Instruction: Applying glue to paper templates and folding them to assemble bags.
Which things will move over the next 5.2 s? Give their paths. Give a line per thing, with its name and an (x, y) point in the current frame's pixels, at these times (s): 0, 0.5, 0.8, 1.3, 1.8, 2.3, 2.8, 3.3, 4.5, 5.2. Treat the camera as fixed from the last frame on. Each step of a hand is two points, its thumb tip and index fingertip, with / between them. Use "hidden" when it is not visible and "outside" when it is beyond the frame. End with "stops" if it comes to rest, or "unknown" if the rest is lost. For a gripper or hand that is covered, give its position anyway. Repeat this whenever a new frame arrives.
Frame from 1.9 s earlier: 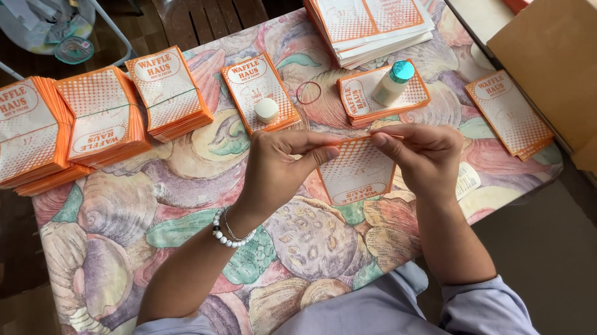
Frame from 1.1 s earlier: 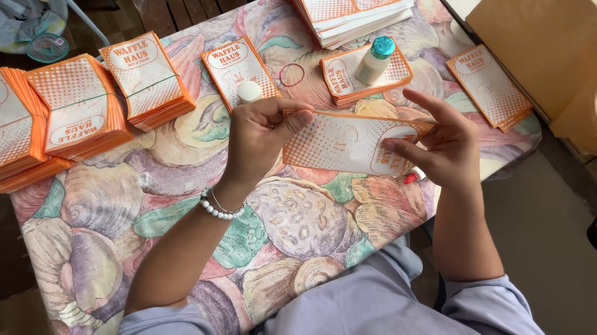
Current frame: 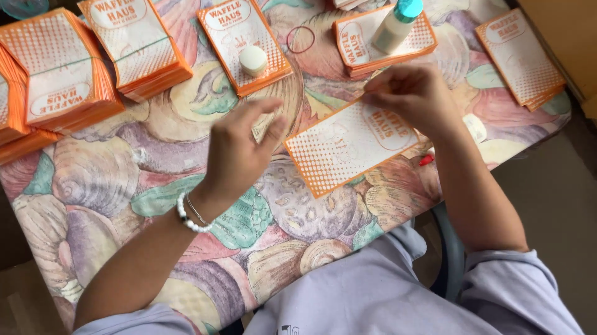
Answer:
orange and white Waffle Haus paper bag: (351, 146) (333, 151) (345, 148) (365, 166) (362, 180) (364, 181) (364, 181) (476, 89) (505, 60) hidden
small stack of folded Waffle Haus bags: (521, 59) (521, 59) (521, 59) (521, 59) (521, 59) (521, 59) (521, 59) (521, 59) (502, 61) (516, 71)
left hand: (292, 125)/(289, 109) (314, 189)/(312, 156) (310, 186)/(312, 155) (357, 248)/(356, 206) (341, 197)/(350, 156) (328, 169)/(320, 134) (347, 182)/(346, 151) (340, 168)/(342, 143) stops
right hand: (365, 97)/(368, 91) (335, 143)/(324, 135) (380, 111)/(368, 109) (386, 211)/(414, 168) (385, 205)/(390, 185) (387, 214)/(404, 182) (397, 223)/(409, 188) (537, 103)/(535, 97) (502, 77)/(526, 71) (528, 91)/(539, 89)

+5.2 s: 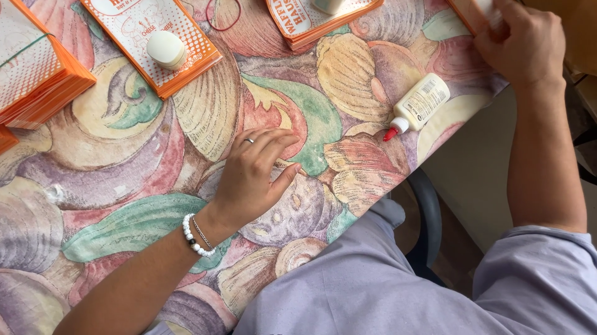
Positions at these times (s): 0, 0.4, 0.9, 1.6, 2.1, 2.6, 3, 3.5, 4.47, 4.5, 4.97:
small stack of folded Waffle Haus bags: (478, 13) (477, 18) (484, 13) (248, 69) (257, 80) (266, 95) (251, 115) (255, 121) (222, 86) (220, 87) (268, 119)
left hand: (300, 164)/(299, 137) (300, 164)/(299, 138) (300, 165)/(301, 140) (318, 148)/(296, 97) (267, 113)/(258, 101) (251, 105)/(248, 86) (275, 134)/(262, 100) (290, 124)/(282, 104) (262, 100)/(255, 91) (259, 98)/(252, 89) (234, 106)/(233, 71)
right hand: (491, 33)/(503, 29) (483, 35)/(503, 14) (499, 29)/(503, 14) (325, 126)/(326, 107) (307, 90)/(326, 54) (322, 81)/(340, 59) (299, 103)/(304, 84) (360, 93)/(336, 34) (296, 110)/(290, 89) (296, 108)/(291, 92) (343, 89)/(339, 90)

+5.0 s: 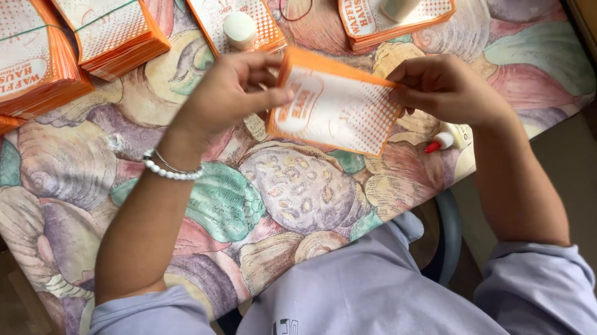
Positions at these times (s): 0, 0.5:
small stack of folded Waffle Haus bags: (334, 105) (320, 70)
small bottle with teal cap: (399, 8) outside
left hand: (290, 93)/(294, 60) (273, 69)/(275, 64)
right hand: (392, 96)/(387, 96) outside

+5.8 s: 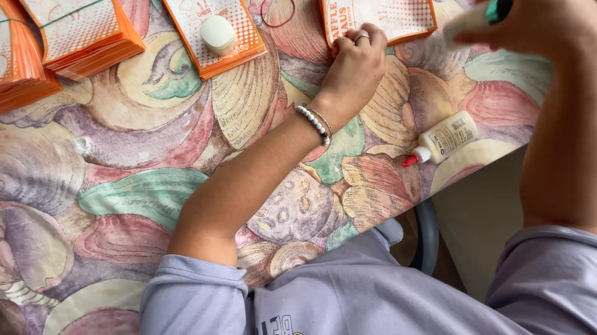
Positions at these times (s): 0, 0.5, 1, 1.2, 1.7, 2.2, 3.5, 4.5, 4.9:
small bottle with teal cap: (476, 22) (386, 7) (395, 11) stops
small jar with white lid: (217, 34) (217, 34) (217, 34) (217, 34) (217, 34) (217, 34) (217, 54) (223, 57) (223, 57)
left hand: (374, 59)/(366, 40) (373, 57)/(370, 29) (223, 54)/(226, 48) (188, 70)/(203, 62) (198, 77)/(203, 60) (198, 78)/(203, 60) (163, 33)/(158, 63) (256, 104)/(242, 101) (259, 109)/(260, 96)
right hand: (454, 38)/(484, 22) (383, 9)/(417, 0) (260, 40)/(257, 35) (205, 72)/(201, 68) (215, 62)/(223, 60) (225, 57)/(228, 59) (223, 58)/(234, 61) (312, 99)/(315, 74) (311, 88)/(319, 71)

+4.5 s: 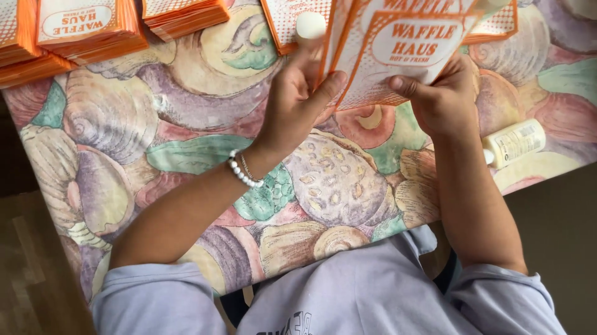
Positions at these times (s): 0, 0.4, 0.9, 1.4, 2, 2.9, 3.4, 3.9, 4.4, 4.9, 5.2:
bunch of Waffle Haus paper templates: (396, 48) (391, 51) (389, 58) (386, 55) (373, 71) (373, 92) (376, 115) (376, 101) (355, 81) stops
single Waffle Haus paper template: hidden hidden hidden hidden hidden (381, 88) (387, 84) (419, 89) (383, 113) (356, 143) (376, 128)
left hand: (342, 79)/(325, 76) (342, 86)/(341, 74) (339, 83)/(334, 71) (333, 80)/(323, 61) (371, 110)/(365, 94) (369, 144)/(371, 116) (369, 147)/(365, 113) (369, 145)/(369, 106) (356, 108)/(362, 108) (356, 168)/(337, 159) (339, 156)/(359, 146)
right hand: (389, 85)/(396, 61) (388, 75)/(398, 59) (405, 65)/(417, 52) (422, 60)/(440, 70) (387, 88)/(393, 63) (402, 133)/(415, 117) (423, 131)/(437, 121) (442, 132)/(441, 136) (390, 184)/(395, 150) (386, 188)/(376, 155) (401, 167)/(396, 135)

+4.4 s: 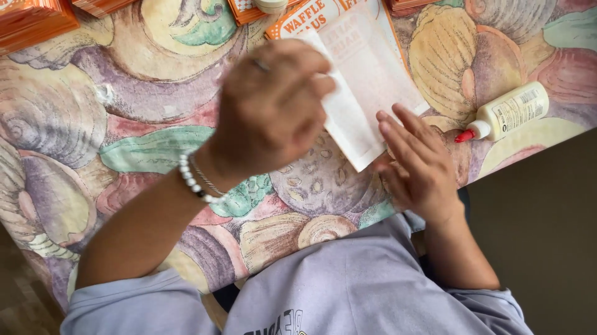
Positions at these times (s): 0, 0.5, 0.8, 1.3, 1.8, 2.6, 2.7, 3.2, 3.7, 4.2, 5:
single Waffle Haus paper template: (359, 88) (335, 123) (357, 103) (371, 97) (381, 93) (380, 97) (381, 97) (380, 95) (381, 93) (385, 89) (381, 89)
white glue bottle with red nozzle: (509, 112) (509, 112) (509, 112) (503, 116) (475, 138) (428, 176) (417, 180) (414, 184) (473, 151) (454, 148) (446, 161)
left hand: (323, 86)/(330, 86) (336, 152)/(315, 143) (317, 139)/(339, 126) (357, 157)/(377, 112) (367, 140)/(400, 115) (352, 164)/(394, 135) (354, 165)/(394, 135) (351, 163)/(393, 135) (351, 165)/(398, 128) (355, 171)/(402, 129) (349, 170)/(396, 128)
right hand: (374, 168)/(377, 129) (370, 171)/(358, 135) (387, 146)/(380, 110) (517, 133)/(496, 87) unknown

